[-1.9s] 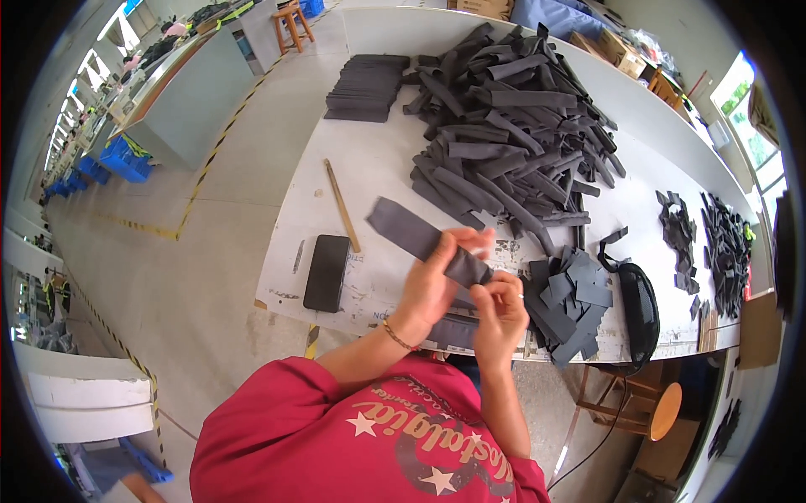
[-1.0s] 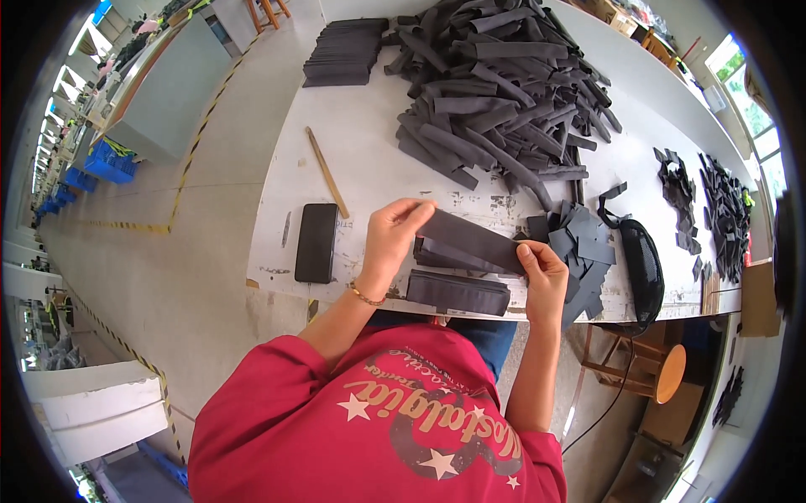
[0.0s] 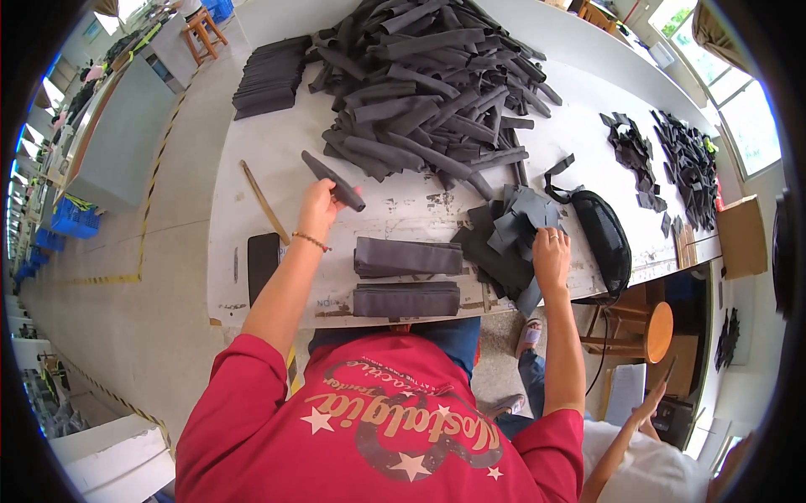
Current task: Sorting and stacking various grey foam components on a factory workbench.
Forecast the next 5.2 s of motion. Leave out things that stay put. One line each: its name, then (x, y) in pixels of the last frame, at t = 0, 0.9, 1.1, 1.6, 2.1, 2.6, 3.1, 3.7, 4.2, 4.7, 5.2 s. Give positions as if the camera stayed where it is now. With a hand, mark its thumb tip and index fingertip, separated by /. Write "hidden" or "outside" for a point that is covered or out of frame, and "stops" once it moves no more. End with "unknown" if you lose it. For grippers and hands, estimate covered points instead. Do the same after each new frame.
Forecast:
grey fabric sleeve: (332, 180) (370, 181) (376, 188) (376, 189) (379, 193) (343, 205) (337, 200) (338, 214) (340, 208) (340, 221) (342, 225)
flat dark foam insert: (544, 229) (439, 239) (442, 242) (429, 242) (447, 234) (405, 243) (408, 249) hidden hidden hidden hidden
left hand: (338, 180)/(344, 180) (369, 183)/(381, 178) (381, 190)/(387, 179) (383, 191)/(388, 187) (394, 206)/(388, 185) (389, 204)/(406, 203) (386, 208)/(406, 204) (352, 202)/(381, 190) (349, 189)/(360, 180) (361, 219)/(390, 214) (366, 221)/(397, 216)
right hand: (539, 239)/(540, 229) (431, 261)/(447, 239) (434, 261)/(448, 229) (434, 258)/(435, 233) (441, 243)/(437, 221) (399, 251)/(411, 227) (404, 262)/(411, 248) (408, 267)/(415, 264) (411, 274)/(419, 270) (405, 273)/(414, 271) (404, 267)/(411, 262)

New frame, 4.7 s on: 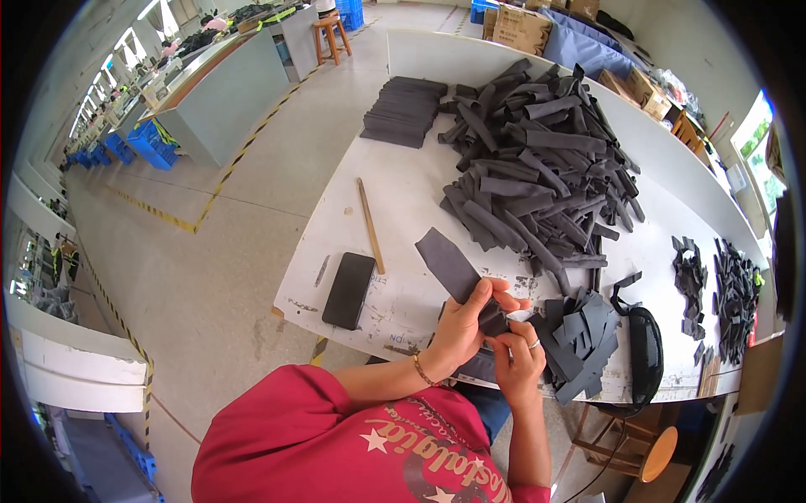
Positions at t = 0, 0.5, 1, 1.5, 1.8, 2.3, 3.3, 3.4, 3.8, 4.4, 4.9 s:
grey fabric sleeve: (460, 277) (459, 280) (472, 277) (490, 302) (478, 358) stops
grey fabric sleeve: hidden hidden hidden hidden hidden (472, 226) (468, 222) (470, 223) (465, 230) (453, 223) (485, 243)
flat dark foam insert: hidden hidden hidden hidden hidden hidden hidden (601, 350) (604, 347) (533, 312) (517, 323)
grey fabric sleeve: hidden hidden hidden hidden hidden (493, 225) (493, 225) (493, 225) (488, 230) (477, 235) (477, 235)
left hand: (480, 281)/(502, 285) (483, 285)/(507, 289) (479, 271)/(510, 264) (460, 264)/(471, 258) (445, 342)/(444, 334) (441, 319)/(438, 311) (472, 218)/(456, 223) (475, 219)/(465, 225) (467, 228)/(462, 230) (450, 218)/(463, 225) (488, 245)/(491, 240)
right hand: (492, 338)/(502, 338) (492, 333)/(502, 331) (523, 314)/(522, 317) (530, 328)/(533, 333) (516, 366)/(518, 368) (519, 366)/(527, 364) (604, 352)/(606, 363) (590, 355)/(597, 371) (593, 352)/(596, 358) (518, 324)/(537, 317) (505, 336)/(527, 308)

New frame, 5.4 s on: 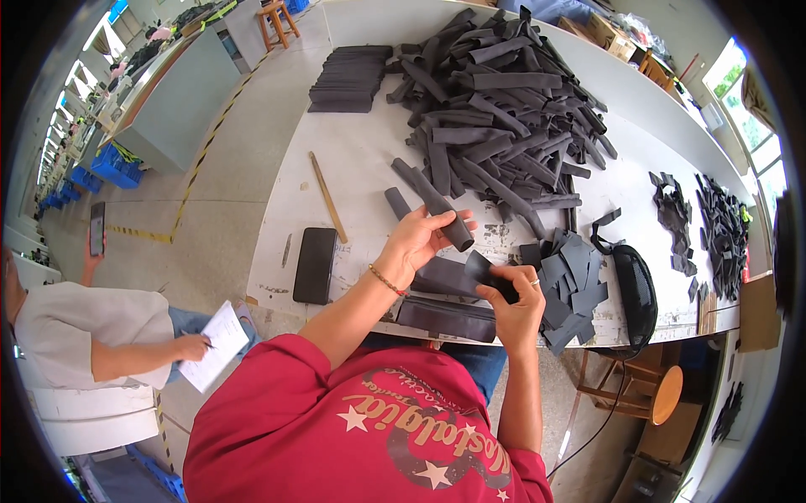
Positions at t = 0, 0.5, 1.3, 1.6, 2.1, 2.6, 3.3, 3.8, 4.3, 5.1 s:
grey fabric sleeve: (433, 204) (443, 209) (424, 212) (429, 218) (428, 219) (424, 229) (426, 227) (429, 243) (444, 236) (458, 247)
left hand: (452, 211)/(453, 202) (462, 222)/(464, 211) (475, 231)/(485, 234) (475, 233)/(486, 244) (476, 238)/(487, 244) (455, 234)/(482, 238) (448, 224)/(476, 217) (408, 226)/(419, 216) (422, 220)/(429, 213) (417, 216)/(419, 221)
right hand: (482, 289)/(498, 268) (498, 276)/(504, 264) (468, 277)/(486, 261) (467, 281)/(478, 269) (474, 287)/(484, 279) (480, 292)/(489, 293) (476, 285)/(487, 283) (477, 293)/(485, 292) (474, 275)/(493, 273) (494, 270)/(499, 272)

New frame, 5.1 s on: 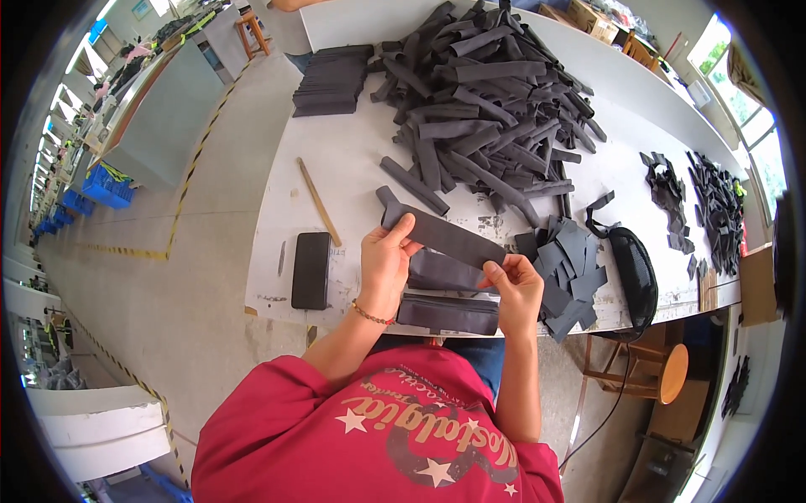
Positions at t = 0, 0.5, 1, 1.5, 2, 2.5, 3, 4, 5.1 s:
grey fabric sleeve: (452, 241) (458, 266) (451, 271) stops
grey fabric sleeve: (392, 205) (392, 205) (401, 213) (393, 187) (399, 204) (405, 211) (424, 223) (403, 217) (413, 239)
flat dark foam insert: hidden hidden hidden (589, 271) (566, 241) (473, 265) (480, 259) (463, 269) hidden
left hand: (408, 213)/(411, 219) (419, 243)/(416, 241) (402, 211)/(387, 217) (378, 189)/(387, 181) (402, 209)/(397, 200) (415, 204)/(420, 201) (435, 218)/(439, 209) (453, 226)/(463, 231) (434, 218)/(449, 216)
right hand: (490, 262)/(495, 264) (501, 282)/(511, 274) (575, 281)/(577, 284) (585, 272)/(591, 284) (560, 262)/(570, 247) (475, 282)/(480, 254) (481, 273)/(477, 249) (452, 283)/(463, 269) (465, 292)/(473, 288)

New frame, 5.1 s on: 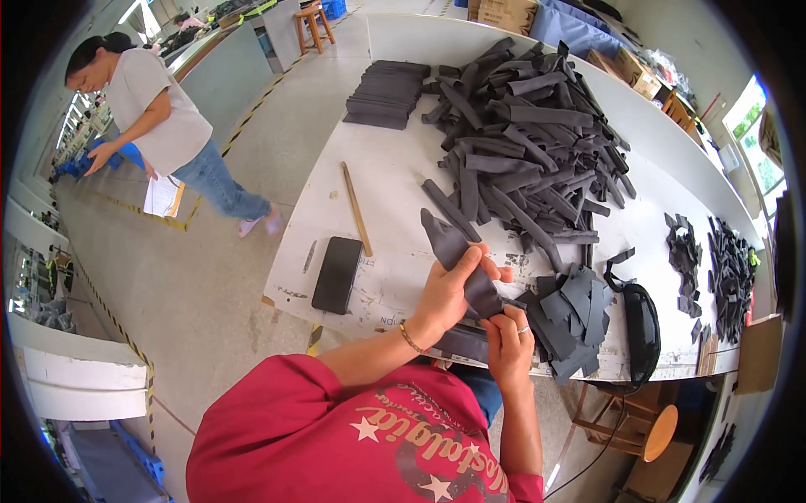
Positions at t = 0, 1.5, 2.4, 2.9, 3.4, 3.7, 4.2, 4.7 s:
grey fabric sleeve: (462, 264) (484, 297) (485, 303) (456, 260) (450, 259) (452, 266) (452, 266) (450, 257)
left hand: (474, 248)/(487, 248) (487, 313)/(485, 319) (482, 332)/(478, 340) (477, 263)/(487, 278) (457, 225)/(464, 234) (461, 229)/(466, 238) (455, 234)/(468, 241) (438, 224)/(458, 225)
right hand: (486, 322)/(494, 319) (533, 290)/(542, 288) (526, 301)/(542, 270) (483, 327)/(504, 319) (463, 321)/(472, 315) (465, 326)/(473, 323) (469, 321)/(475, 318) (474, 299)/(481, 301)

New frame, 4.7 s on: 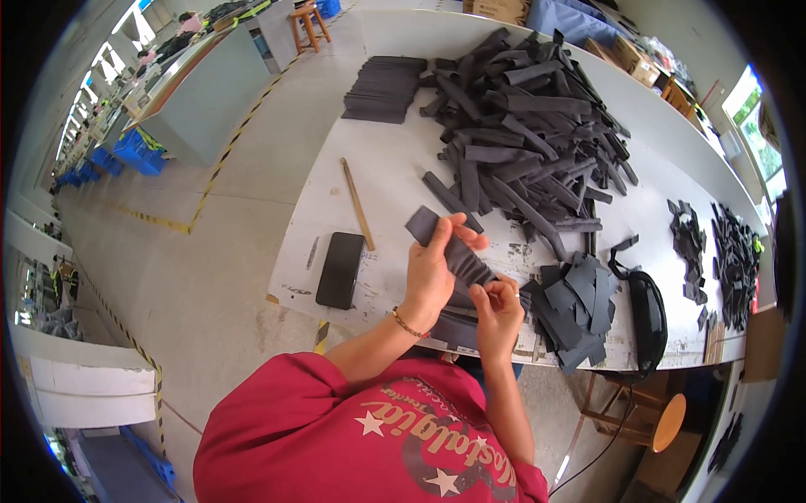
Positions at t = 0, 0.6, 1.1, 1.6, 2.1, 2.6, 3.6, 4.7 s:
grey fabric sleeve: (452, 250) (456, 259) (483, 294) (494, 299) (484, 294) (475, 291) stops
grey fabric sleeve: (452, 202) (452, 202) (452, 202) (452, 202) (452, 202) (454, 205) (446, 214) (466, 219)
flat dark foam insert: hidden hidden hidden hidden hidden (600, 289) (510, 276) (522, 270)
left hand: (438, 216)/(458, 217) (434, 216)/(453, 212) (462, 268)/(461, 261) (487, 319)/(512, 282) (507, 307)/(512, 276) (451, 207)/(444, 215) (453, 211)/(459, 218) (479, 227)/(471, 216)
right hand: (477, 291)/(484, 292) (500, 285)/(503, 291) (520, 297)/(525, 301) (515, 317)/(538, 287) (571, 316)/(580, 307) (594, 299)/(597, 298) (505, 294)/(519, 267) (522, 279)/(519, 261)

